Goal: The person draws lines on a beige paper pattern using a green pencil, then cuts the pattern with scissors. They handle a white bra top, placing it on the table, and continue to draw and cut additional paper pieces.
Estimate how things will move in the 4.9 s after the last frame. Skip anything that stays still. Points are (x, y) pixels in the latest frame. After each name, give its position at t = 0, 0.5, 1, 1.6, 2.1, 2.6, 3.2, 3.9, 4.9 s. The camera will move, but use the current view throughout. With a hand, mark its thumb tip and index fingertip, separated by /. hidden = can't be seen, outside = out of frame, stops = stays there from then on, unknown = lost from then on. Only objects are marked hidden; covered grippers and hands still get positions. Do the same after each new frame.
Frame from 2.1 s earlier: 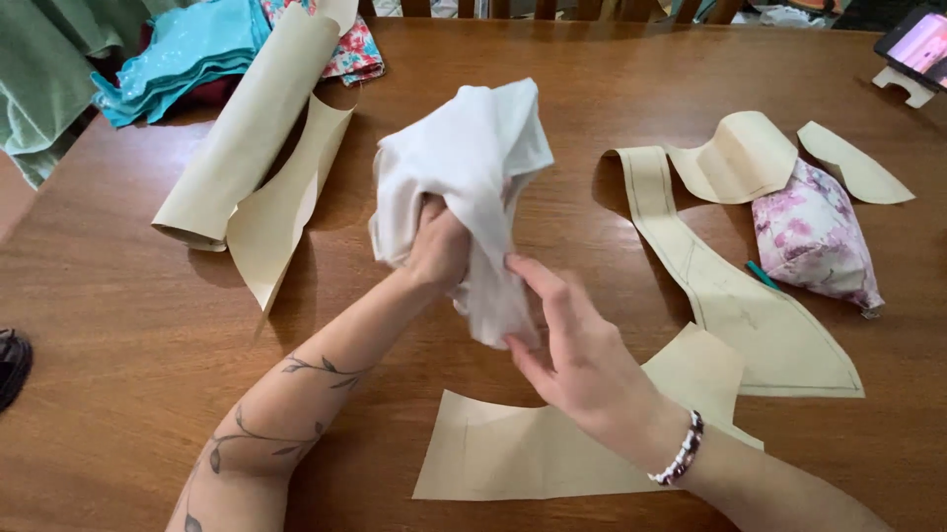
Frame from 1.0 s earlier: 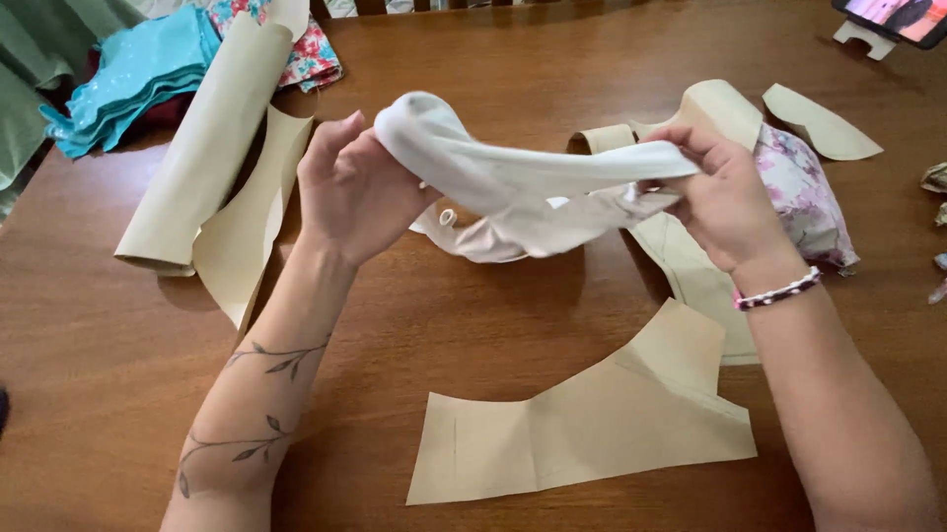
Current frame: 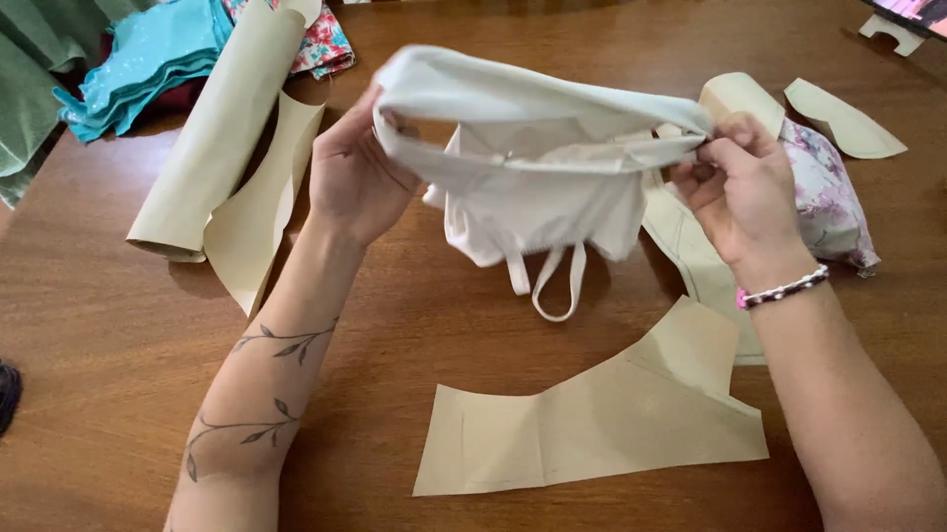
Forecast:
white bra top: (540, 163) (517, 260) (520, 261) (530, 253) (532, 260) (555, 260) stops
angular beige paper pattern piece: (607, 417) (607, 417) (607, 417) (607, 417) (607, 417) (648, 464) (652, 336) (635, 284) (620, 376)
left hand: (379, 94)/(389, 85) (448, 311)/(439, 308) (435, 306)/(451, 285) (429, 305)/(429, 302) (464, 292)/(451, 248) (650, 447)/(623, 410) (602, 302)/(595, 295) (555, 233)/(591, 246) (491, 323)/(541, 338)
right hand: (695, 155)/(737, 152) (617, 226)/(612, 236) (591, 264)/(594, 259) (607, 274)/(617, 278) (648, 267)/(645, 235) (642, 323)/(635, 273) (802, 299)/(835, 191) (743, 264)/(703, 258) (761, 345)/(716, 326)

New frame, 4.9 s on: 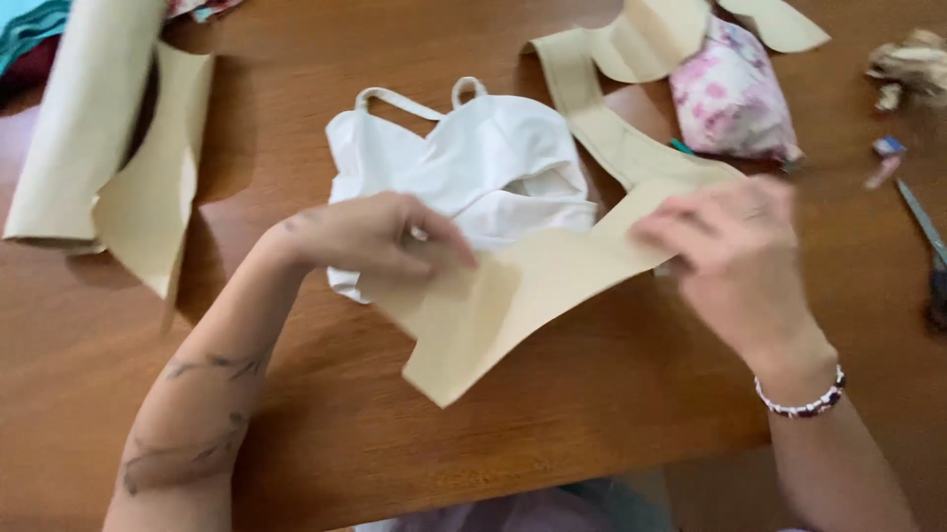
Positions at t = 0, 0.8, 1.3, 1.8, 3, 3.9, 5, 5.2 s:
angular beige paper pattern piece: (518, 288) (534, 310) (560, 308) (470, 265) (397, 240) (394, 292) stops
black-handled scissors: (929, 259) (929, 259) outside outside (587, 184) (541, 292) (533, 289) (533, 290)
left hand: (415, 263)/(471, 271) (530, 392)/(543, 326) (550, 370)/(562, 294) (471, 226)/(504, 227) (423, 173)/(438, 180) (454, 245)/(429, 259) (451, 244)/(412, 254) (451, 243)/(396, 249)
right hand: (686, 246)/(641, 233) (815, 237)/(819, 228) unknown

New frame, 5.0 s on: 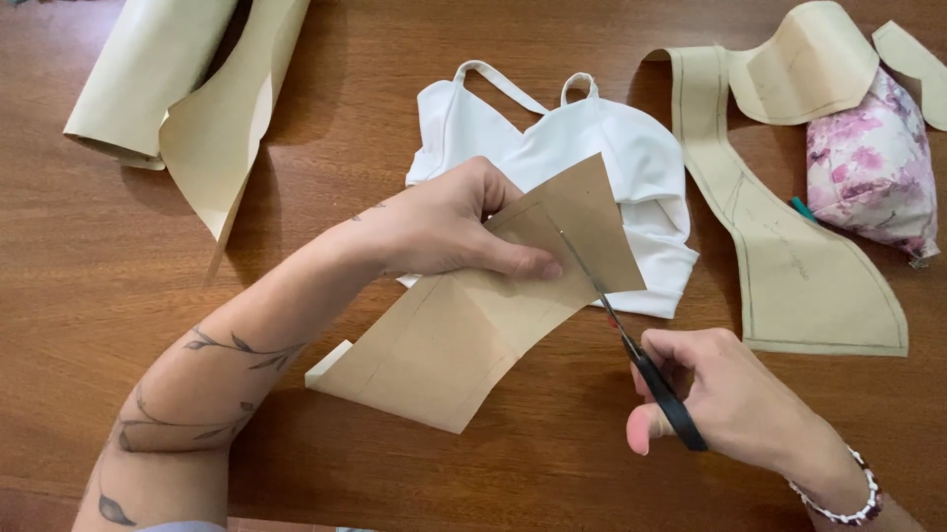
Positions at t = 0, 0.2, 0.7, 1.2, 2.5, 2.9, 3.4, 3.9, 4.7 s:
angular beige paper pattern piece: (481, 310) (480, 311) (472, 308) (474, 310) (554, 348) (670, 262) (550, 112) (480, 78) (569, 100)
black-handled scissors: (629, 343) (629, 343) (628, 338) (624, 334) (765, 227) (939, 196) (816, 230) (630, 304) (633, 312)
left hand: (557, 273)/(509, 273) (558, 272)/(494, 264) (557, 268)/(506, 270) (560, 261)/(524, 279) (615, 352)/(598, 338) (582, 314)/(533, 302) (519, 147)/(512, 125) (550, 177)/(553, 145) (560, 199)/(577, 164)
right hand: (610, 446)/(667, 402) (610, 442)/(672, 400) (612, 424)/(679, 400) (610, 426)/(681, 396) (669, 295)/(694, 275) (845, 191)/(856, 222) (705, 309)/(719, 285) (625, 402)/(608, 349) (639, 413)/(616, 364)

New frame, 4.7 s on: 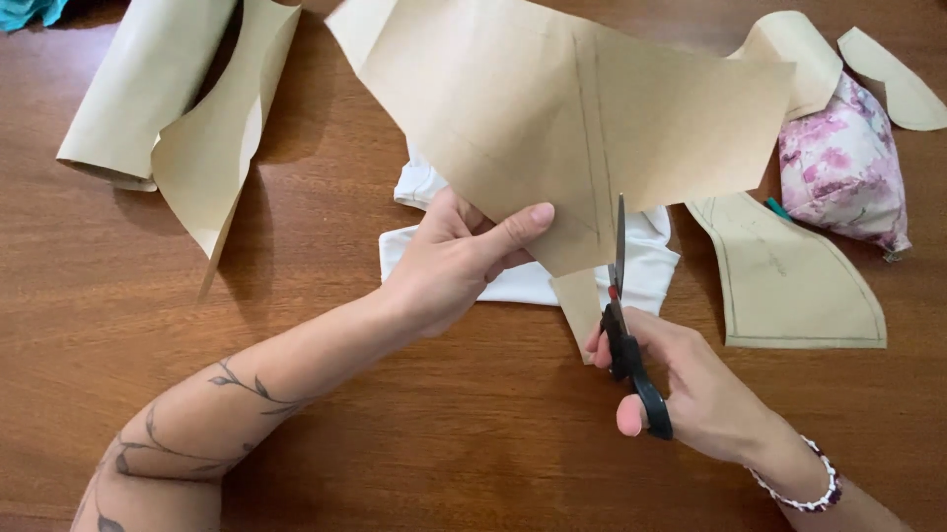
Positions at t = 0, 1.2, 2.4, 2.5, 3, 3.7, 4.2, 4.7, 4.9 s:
angular beige paper pattern piece: (547, 118) (557, 118) (553, 120) (554, 120) (580, 159) (602, 177) (599, 178) (601, 201) (599, 202)
black-handled scissors: (620, 318) (619, 309) (616, 304) (616, 304) (635, 313) (637, 309) (641, 303) (656, 297) (654, 298)
left hand: (543, 212)/(559, 178) (536, 206)/(550, 169) (534, 206)/(550, 173) (534, 206)/(549, 171) (569, 253)/(590, 233) (573, 258)/(593, 242) (586, 268)/(602, 244) (608, 295)/(623, 278) (604, 294)/(620, 274)
right hand: (628, 416)/(607, 369) (610, 399)/(616, 379) (588, 386)/(621, 381) (590, 386)/(620, 381) (619, 398)/(614, 365) (607, 388)/(621, 372) (602, 380)/(618, 367) stops

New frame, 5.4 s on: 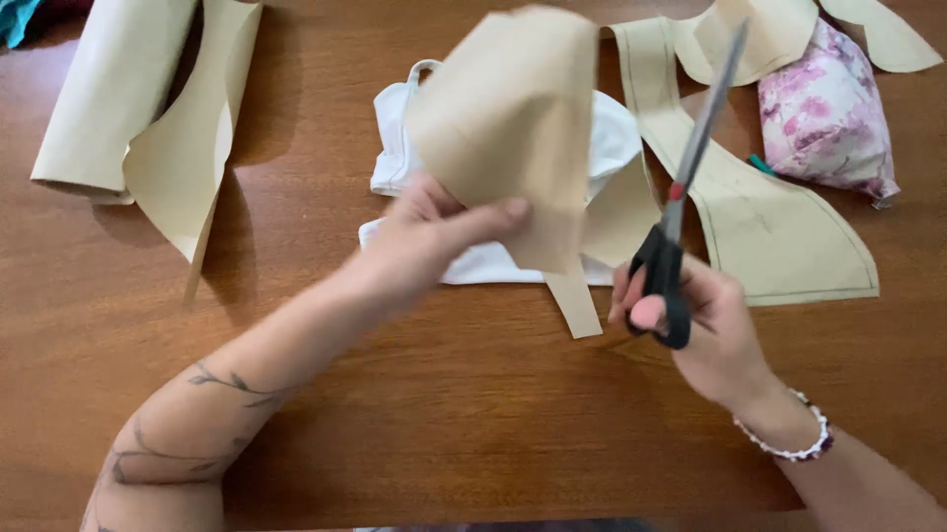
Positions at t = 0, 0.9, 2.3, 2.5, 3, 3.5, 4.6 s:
angular beige paper pattern piece: (511, 126) (478, 132) (486, 131) stops
black-handled scissors: (673, 222) (743, 212) stops
wide beige paper scrap: (621, 219) (626, 230) (621, 282) (606, 280) (603, 289) (598, 290) (612, 299)
left hand: (537, 214)/(548, 186) (530, 235)/(528, 227) (617, 284)/(621, 226) (591, 271)/(605, 258) (586, 294)/(604, 277) (606, 304)/(592, 326) (598, 287)/(581, 317)
right hand: (616, 304)/(622, 305) (611, 293)/(628, 263) (618, 277)/(628, 239) (624, 275)/(619, 264) (637, 265)/(625, 260) (643, 263)/(631, 266) (621, 307)/(625, 293)

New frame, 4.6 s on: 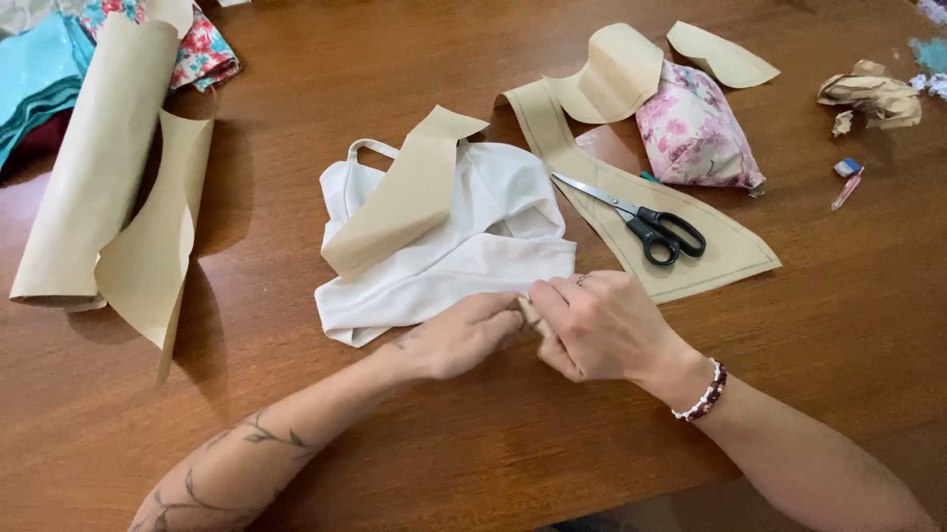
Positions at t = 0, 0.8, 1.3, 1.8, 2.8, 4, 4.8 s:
angular beige paper pattern piece: (402, 195) (402, 195) (402, 195) (402, 195) (412, 191) (532, 240) (588, 344)
black-handled scissors: (639, 220) (639, 220) (639, 220) (639, 220) (639, 224) (621, 233) (621, 233)
green pencil: (650, 177) (650, 177) (650, 177) (650, 177) (650, 177) (650, 177) (669, 192)
wide beige paper scrap: (533, 315) hidden hidden (762, 121) (797, 128) stops
long curved outlined paper pattern: (639, 197) (639, 197) (639, 197) (639, 197) (639, 197) (632, 208) (625, 215)
left hand: (525, 308)/(518, 337) (520, 317)/(491, 335) (502, 336)/(486, 339) (475, 237)/(464, 204) (407, 215)/(397, 198) (489, 274)/(507, 222) (516, 405)/(515, 400)
right hand: (544, 321)/(547, 309) (514, 324)/(519, 345) (509, 321)/(540, 364) (760, 150)/(767, 140) (656, 246)/(676, 227) (704, 204)/(695, 202) (694, 221)/(678, 206)

